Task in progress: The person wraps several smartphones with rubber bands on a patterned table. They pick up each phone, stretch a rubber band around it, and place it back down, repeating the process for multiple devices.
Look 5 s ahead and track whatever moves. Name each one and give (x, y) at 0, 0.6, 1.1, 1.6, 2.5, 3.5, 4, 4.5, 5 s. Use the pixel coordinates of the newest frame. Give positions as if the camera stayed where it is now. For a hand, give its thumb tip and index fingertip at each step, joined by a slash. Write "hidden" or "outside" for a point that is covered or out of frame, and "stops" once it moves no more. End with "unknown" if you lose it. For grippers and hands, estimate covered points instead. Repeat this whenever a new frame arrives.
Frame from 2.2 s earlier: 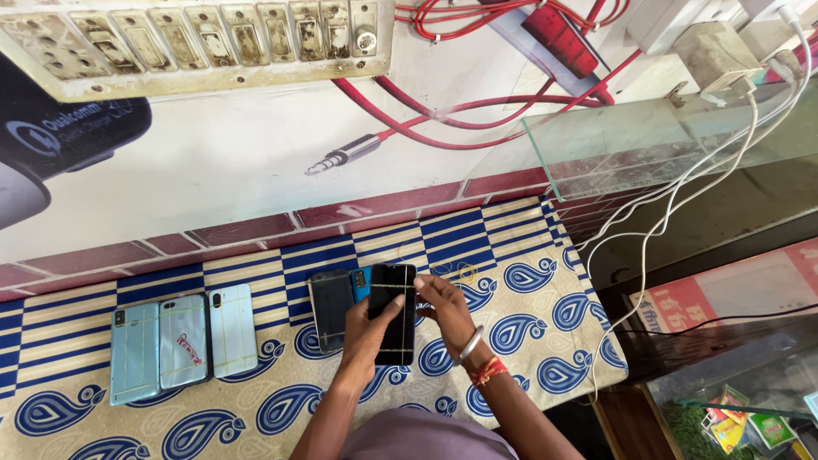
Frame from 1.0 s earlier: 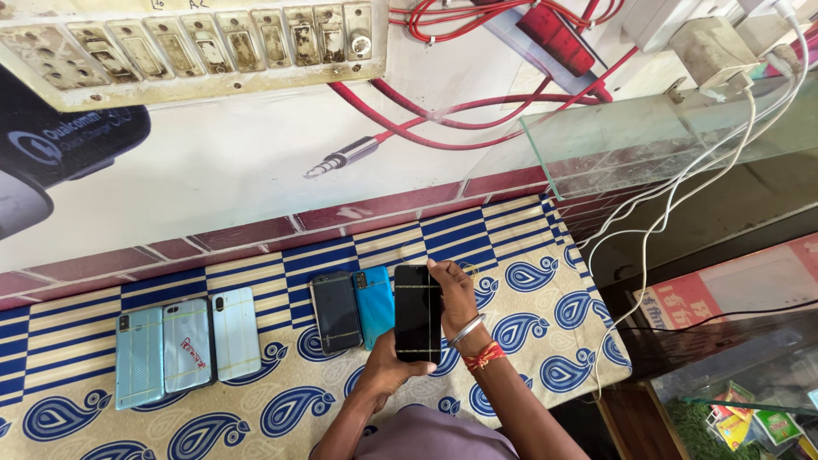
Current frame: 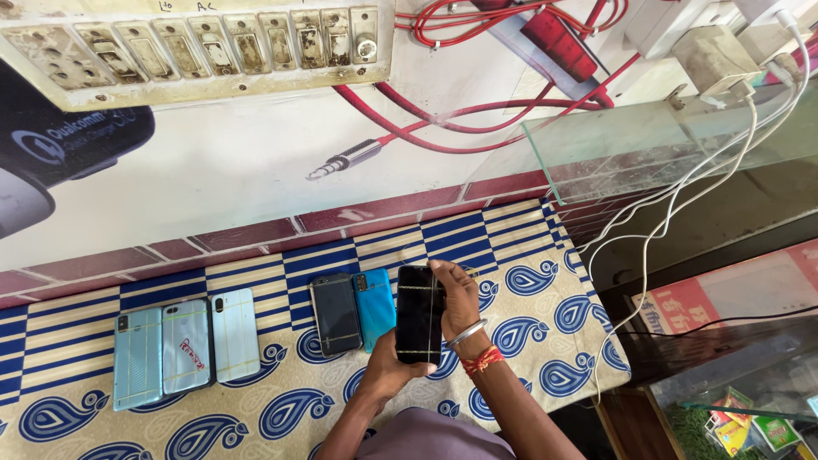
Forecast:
royal blue smartphone with black screen: (419, 316) (419, 313) (415, 315) (417, 315) (413, 313) (394, 329) (400, 329) (410, 326) (414, 314)
left hand: (436, 372)/(425, 341) (436, 369)/(423, 341) (433, 370)/(422, 343) (435, 370)/(424, 341) (393, 311)/(406, 294) (391, 313)/(394, 308) (395, 315)/(400, 311) (387, 295)/(411, 301) (399, 277)/(420, 291)
right hand: (435, 264)/(434, 266) (437, 264)/(434, 265) (430, 267)/(428, 266) (431, 265)/(432, 266) (412, 288)/(410, 279) (432, 274)/(428, 270) (441, 279)/(439, 265) (439, 278)/(437, 273) (420, 295)/(423, 286)

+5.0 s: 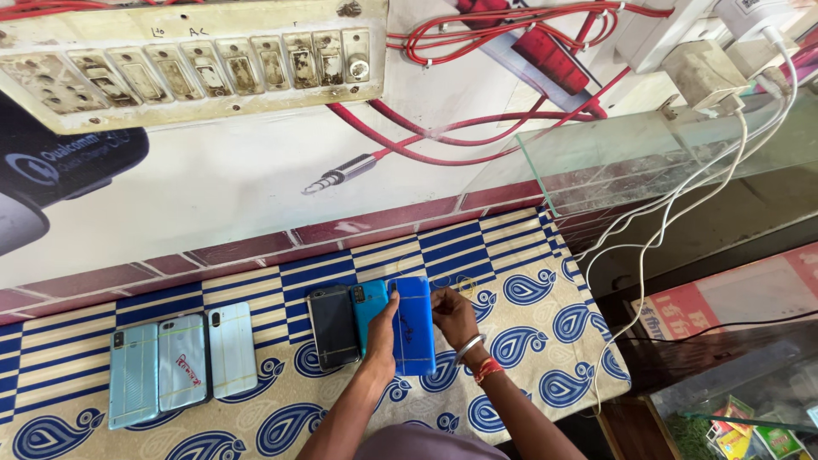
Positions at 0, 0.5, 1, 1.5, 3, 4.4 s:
left hand: (396, 289)/(417, 303) (397, 293)/(413, 309) (398, 297)/(415, 312) (407, 301)/(415, 310) (423, 322)/(420, 313) (425, 328)/(426, 317)
right hand: (417, 306)/(421, 298) (419, 316)/(412, 315) (433, 304)/(423, 309) (433, 305)/(426, 309) (436, 300)/(442, 322) (448, 299)/(438, 296)

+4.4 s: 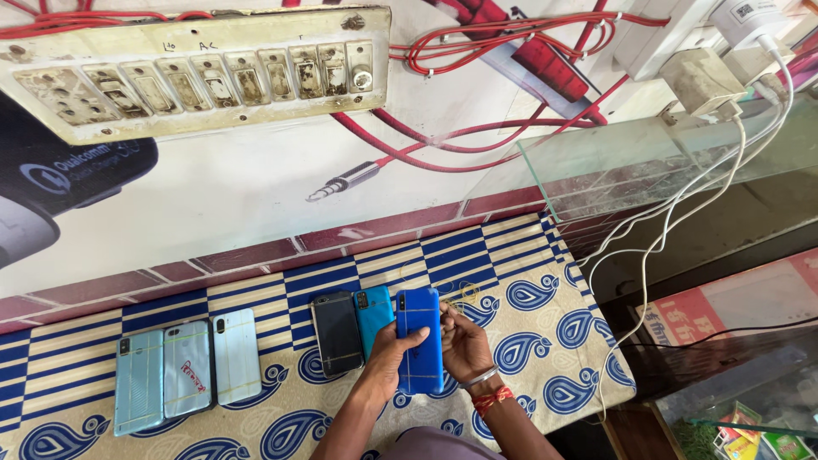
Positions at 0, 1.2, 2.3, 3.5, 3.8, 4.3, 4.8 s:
royal blue smartphone with black screen: (419, 341) (411, 344) (407, 339) (405, 335) (405, 338) (404, 331) (398, 318)
yellow rubber band: (442, 316) (438, 311) (427, 308) (425, 305) (421, 306) (411, 305) (409, 301)
left hand: (428, 333)/(430, 323) (422, 339)/(419, 325) (419, 334)/(415, 323) (416, 328)/(412, 320) (416, 332)/(412, 323) (415, 324)/(411, 317) (407, 312)/(404, 307)
right hand: (451, 305)/(441, 302) (450, 301)/(425, 300) (426, 310)/(416, 298) (429, 302)/(415, 296) (424, 307)/(416, 299) (421, 316)/(419, 316) (415, 323)/(413, 325)

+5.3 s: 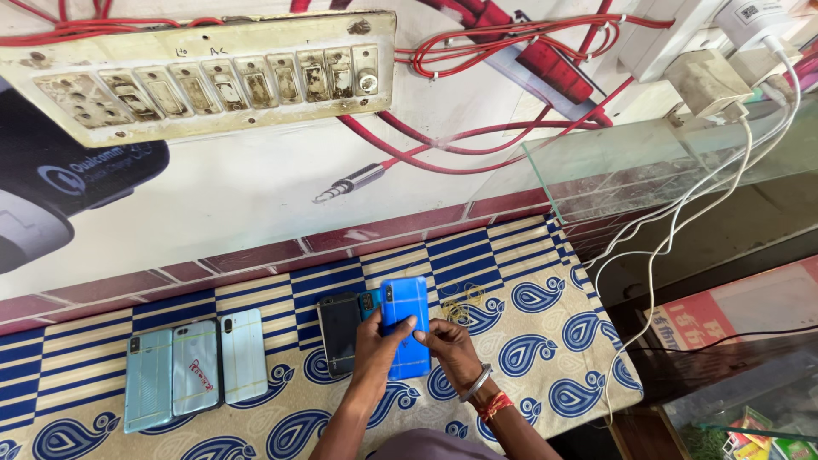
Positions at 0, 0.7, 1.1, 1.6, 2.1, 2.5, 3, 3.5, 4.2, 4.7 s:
royal blue smartphone with black screen: (406, 327) (413, 324) (408, 324) (404, 317) (400, 311) (400, 308) (398, 310) (399, 314) (403, 317) (406, 320)
left hand: (413, 321)/(412, 312) (406, 320)/(411, 323) (395, 315)/(405, 315) (397, 307)/(405, 316) (395, 301)/(402, 319) (394, 296)/(398, 314) (393, 302)/(399, 320) (393, 303)/(398, 324) (397, 308)/(406, 318) (402, 311)/(407, 326)
right hand: (417, 334)/(420, 339) (430, 313)/(428, 326) (424, 315)/(418, 324) (420, 318)/(410, 318) (416, 327)/(404, 324) (411, 341)/(398, 340) (410, 341)/(402, 352) (408, 336)/(402, 350) (412, 331)/(410, 333) (419, 325)/(412, 336)

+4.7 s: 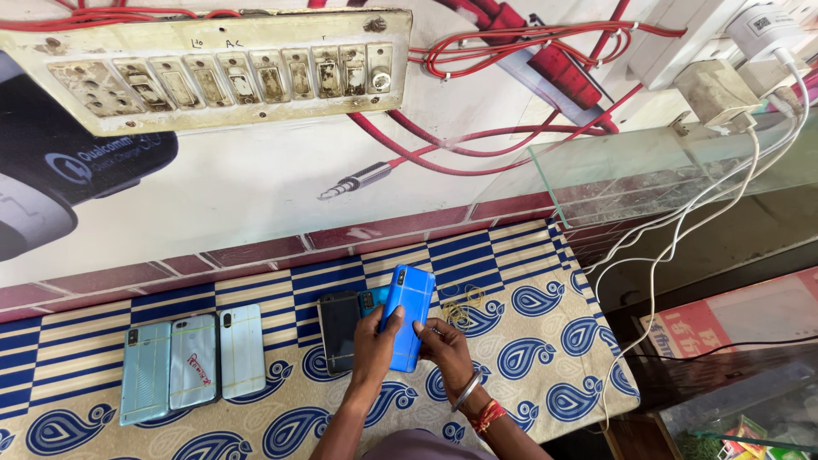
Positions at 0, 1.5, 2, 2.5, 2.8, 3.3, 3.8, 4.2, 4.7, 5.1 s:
royal blue smartphone with black screen: (405, 318) (425, 330) (420, 340) (414, 351) (413, 355) (410, 355) (418, 338) (423, 331) (422, 323) (422, 322)
yellow rubber band: (415, 318) (414, 311) (407, 333) (400, 348) (399, 352) (396, 353) (406, 337) (411, 330) (412, 321) (412, 320)
left hand: (401, 309)/(407, 325) (426, 338)/(415, 317) (400, 297)/(401, 288) (396, 295)/(396, 297) (396, 299)/(396, 299) (393, 298)/(396, 300) (397, 344)/(391, 331) (401, 378)/(399, 360) (401, 369)/(401, 351) (403, 366)/(400, 349)
right hand: (418, 324)/(411, 334) (427, 313)/(415, 315) (404, 332)/(401, 324) (399, 337)/(390, 336) (397, 341)/(391, 340) (395, 341)/(388, 341) (417, 320)/(408, 327) (420, 316)/(420, 311) (420, 311)/(425, 299) (420, 309)/(423, 298)

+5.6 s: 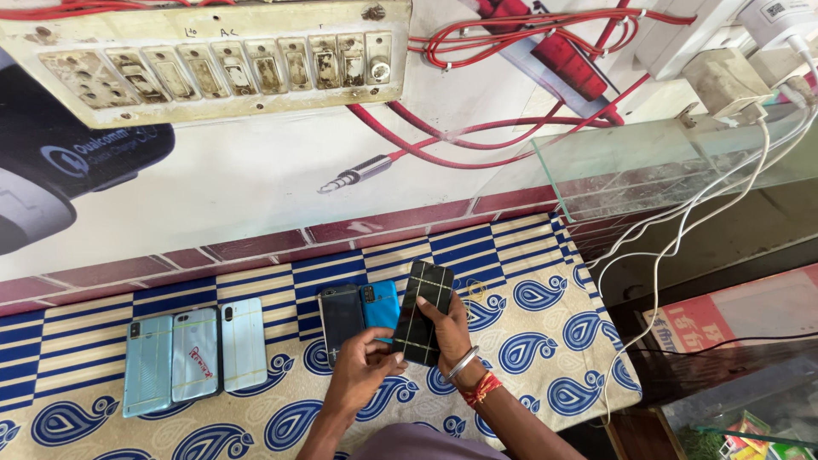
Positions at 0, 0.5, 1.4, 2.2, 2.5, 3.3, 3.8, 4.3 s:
royal blue smartphone with black screen: (423, 313) (419, 317) (421, 309) (416, 311) (418, 313) (402, 330) (400, 334) (399, 337)
yellow rubber band: (413, 312) (409, 316) (412, 308) (409, 310) (410, 311) (392, 330) (389, 335) (387, 338)
left hand: (401, 355)/(395, 334) (398, 362)/(397, 349) (399, 350)/(395, 329) (403, 356)/(394, 333) (406, 358)/(394, 335) (380, 291)/(381, 277) (382, 287)/(384, 285) (375, 290)/(380, 285)
right hand: (420, 300)/(424, 289) (415, 304)/(421, 295) (415, 297)/(422, 285) (410, 301)/(418, 290) (410, 301)/(418, 289) (407, 302)/(397, 298) (405, 307)/(392, 304) (401, 309)/(391, 303)

